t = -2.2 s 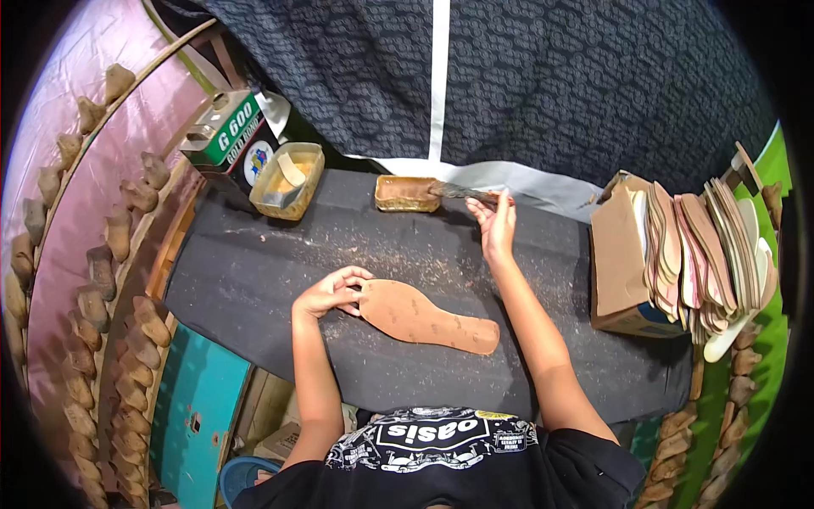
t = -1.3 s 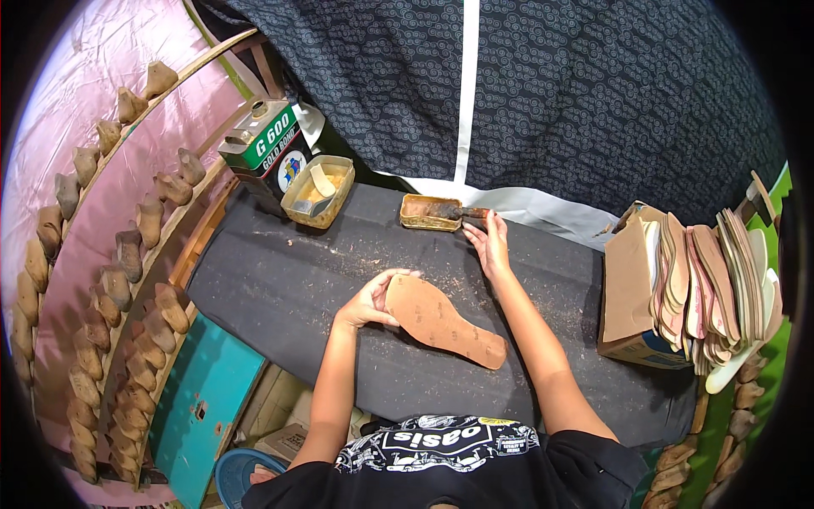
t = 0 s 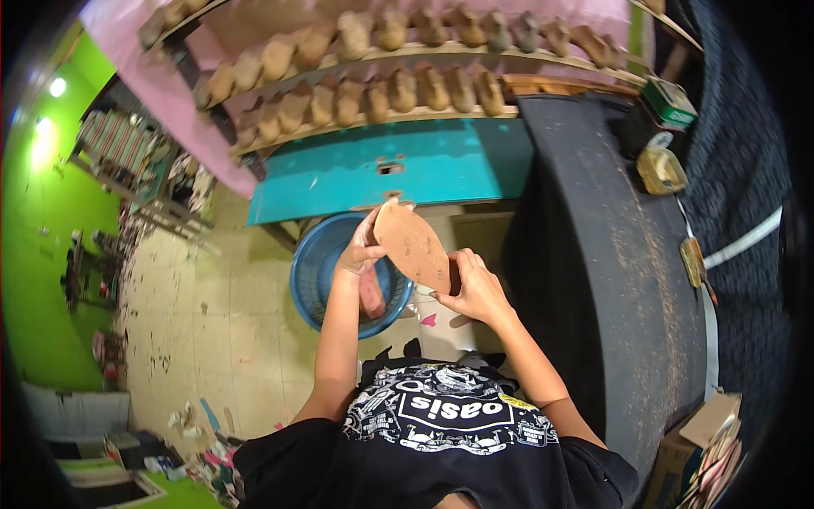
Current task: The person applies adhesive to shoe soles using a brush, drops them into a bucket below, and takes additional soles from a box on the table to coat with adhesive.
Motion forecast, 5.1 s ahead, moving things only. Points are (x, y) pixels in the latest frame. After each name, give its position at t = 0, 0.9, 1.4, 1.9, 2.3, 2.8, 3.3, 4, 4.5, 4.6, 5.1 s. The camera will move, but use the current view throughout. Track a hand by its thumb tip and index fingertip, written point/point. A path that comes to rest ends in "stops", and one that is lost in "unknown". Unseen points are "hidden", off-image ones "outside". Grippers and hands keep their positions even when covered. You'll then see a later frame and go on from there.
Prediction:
brown shoe sole: (417, 251) (373, 274) (373, 274) (373, 274) hidden hidden hidden hidden hidden hidden hidden
left hand: (385, 253)/(395, 200) (327, 264)/(318, 262) (535, 264)/(529, 233) (674, 370)/(689, 344) (702, 426)/(717, 407) (712, 456)/(737, 424) (718, 446)/(743, 418) (721, 433)/(744, 405) (734, 419)/(754, 393) (735, 420)/(755, 395) unknown
right hand: (441, 295)/(452, 258) (400, 307)/(437, 267) (549, 322)/(607, 292) (670, 409)/(699, 422) (692, 463)/(697, 469) (696, 459)/(707, 463) (700, 455)/(708, 461) (709, 453)/(717, 459) (719, 439)/(728, 446) unknown

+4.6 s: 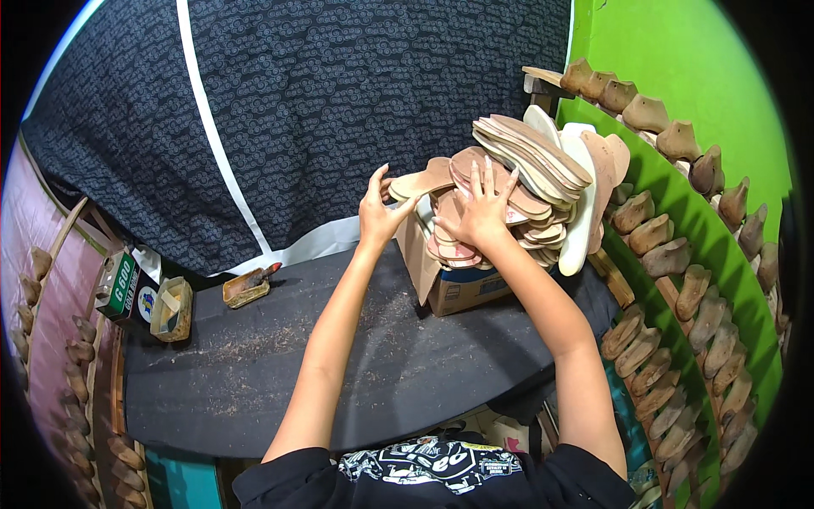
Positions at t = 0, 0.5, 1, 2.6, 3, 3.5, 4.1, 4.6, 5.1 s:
tan shoe sole: (424, 179) (391, 168) (378, 189) (251, 326) (233, 361) (252, 364) (257, 359) (254, 350) (256, 357)
left hand: (416, 197)/(385, 167) (388, 180)/(362, 152) (376, 210)/(350, 188) (280, 381)/(245, 368) (184, 340)/(217, 332) (209, 341)/(232, 342) (220, 348)/(238, 346) (220, 347)/(236, 340) (222, 351)/(236, 348)

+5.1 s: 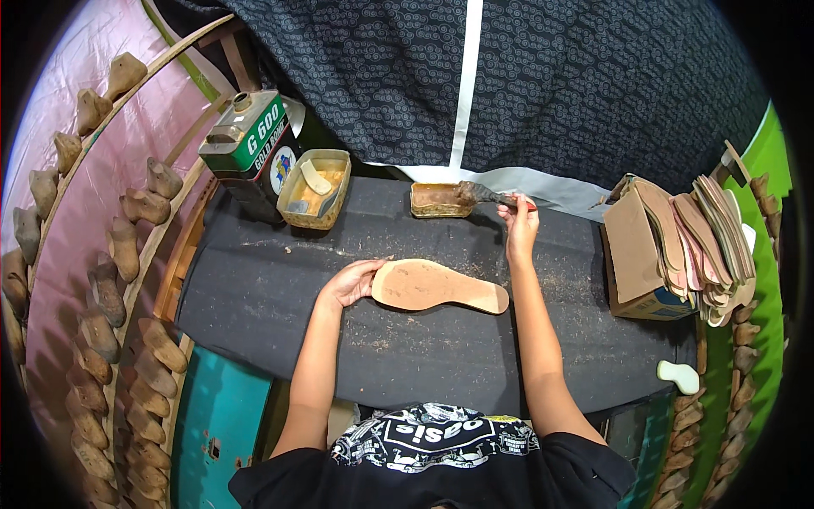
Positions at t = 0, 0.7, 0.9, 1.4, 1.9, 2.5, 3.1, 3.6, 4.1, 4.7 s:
glue brush with red handle: (493, 197) (445, 291) (429, 297) (451, 302) (433, 293) (489, 283) (463, 280) (437, 275) (488, 276) (442, 274)
left hand: (380, 261)/(395, 262) (377, 275)/(386, 272) stops
right hand: (522, 196)/(514, 195) (489, 281)/(475, 282) (467, 289)/(454, 289) (486, 292)/(476, 293) (471, 284)/(459, 285) (526, 268)/(517, 271) (499, 266)/(490, 268) (481, 272)/(469, 271) (527, 266)/(517, 266) (482, 273)/(470, 272)

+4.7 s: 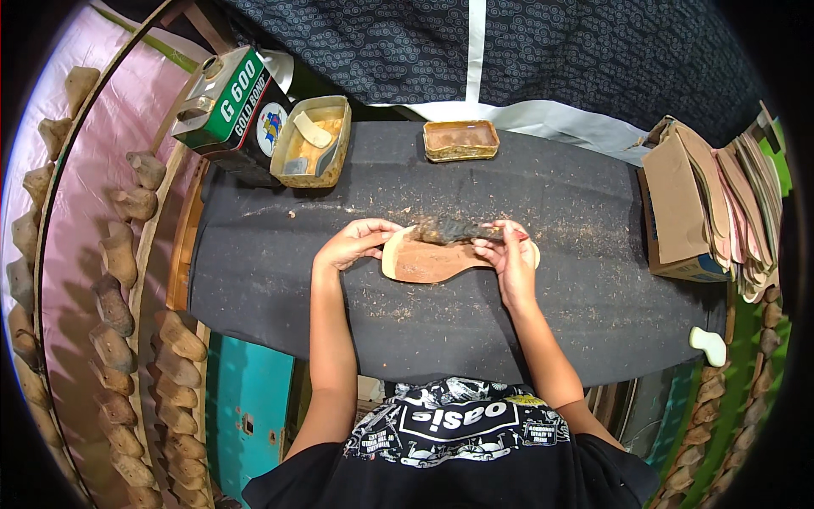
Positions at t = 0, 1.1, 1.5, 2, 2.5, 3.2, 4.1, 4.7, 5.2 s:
tan shoe sole: (454, 255) (455, 251) (454, 253) (455, 248) (457, 248) (457, 247) (440, 276) stops
glue brush with red handle: (467, 232) (520, 232) (488, 228) (533, 212) (479, 126) (497, 135) (453, 256) (518, 301) (488, 271)
right hand: (512, 226)/(498, 224) (560, 217)/(552, 218) (536, 217)/(525, 217) (575, 197)/(567, 200) (491, 112)/(496, 116) (531, 120)/(524, 123) (496, 256)/(495, 248) (544, 305)/(549, 294) (523, 275)/(522, 266)

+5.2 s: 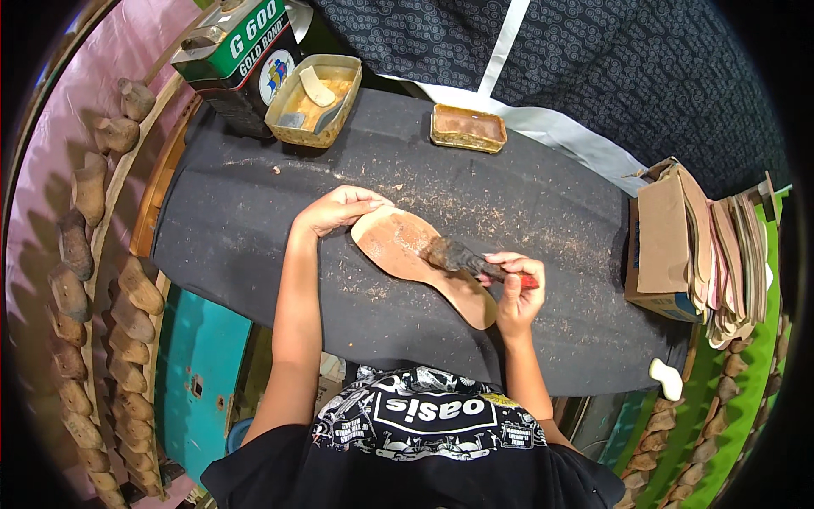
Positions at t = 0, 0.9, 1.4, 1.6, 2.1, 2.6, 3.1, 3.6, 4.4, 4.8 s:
tan shoe sole: (421, 261) (421, 260) (422, 260) (422, 260) (420, 261) (421, 258) (432, 237) (433, 227) (431, 226) (428, 223)
glue brush with red handle: (476, 265) (514, 287) (510, 289) (530, 310) (530, 317) (539, 320) (542, 181) (501, 132) (478, 222) (448, 240)
left hand: (378, 205)/(390, 207) (377, 205)/(389, 207) (377, 204)/(389, 207) (376, 205)/(389, 207) (376, 205)/(388, 207) (375, 202)/(387, 205) (372, 194)/(383, 194) stops
right hand: (512, 275)/(511, 267) (554, 277)/(543, 280) (549, 282)/(541, 285) (565, 295)/(556, 301) (566, 311)/(557, 316) (577, 312)/(567, 317) (572, 188)/(574, 185) (513, 131)/(519, 131) (519, 224)/(518, 221) (476, 245)/(481, 239)

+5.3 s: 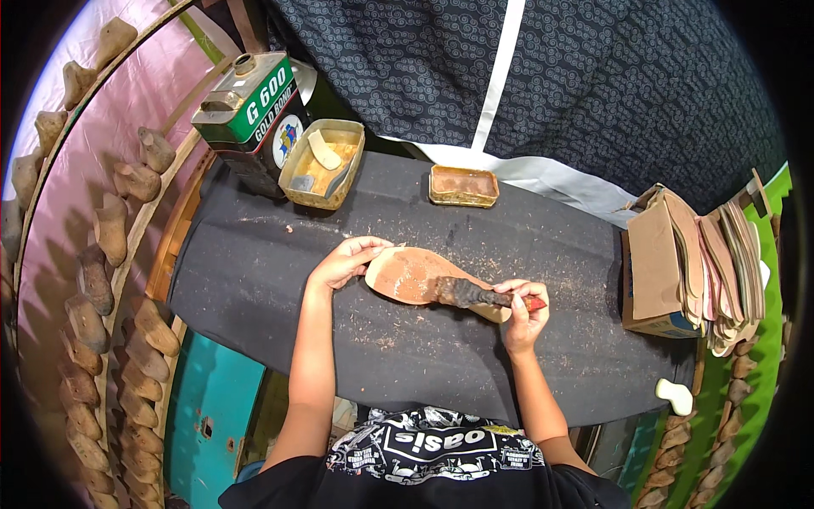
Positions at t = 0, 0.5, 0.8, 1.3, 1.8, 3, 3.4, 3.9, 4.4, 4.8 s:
glue brush with red handle: (486, 296) (477, 305) (491, 299) (505, 300) (486, 300) (525, 318) (527, 318) (535, 322) (546, 321) (546, 319)
right hand: (514, 296)/(518, 293) (503, 303)/(506, 297) (520, 296)/(523, 291) (532, 294)/(534, 293) (513, 299)/(514, 297) (549, 314)/(547, 311) (553, 315)/(550, 311) (561, 314)/(557, 311) (572, 311)/(567, 310) (575, 309)/(570, 308)

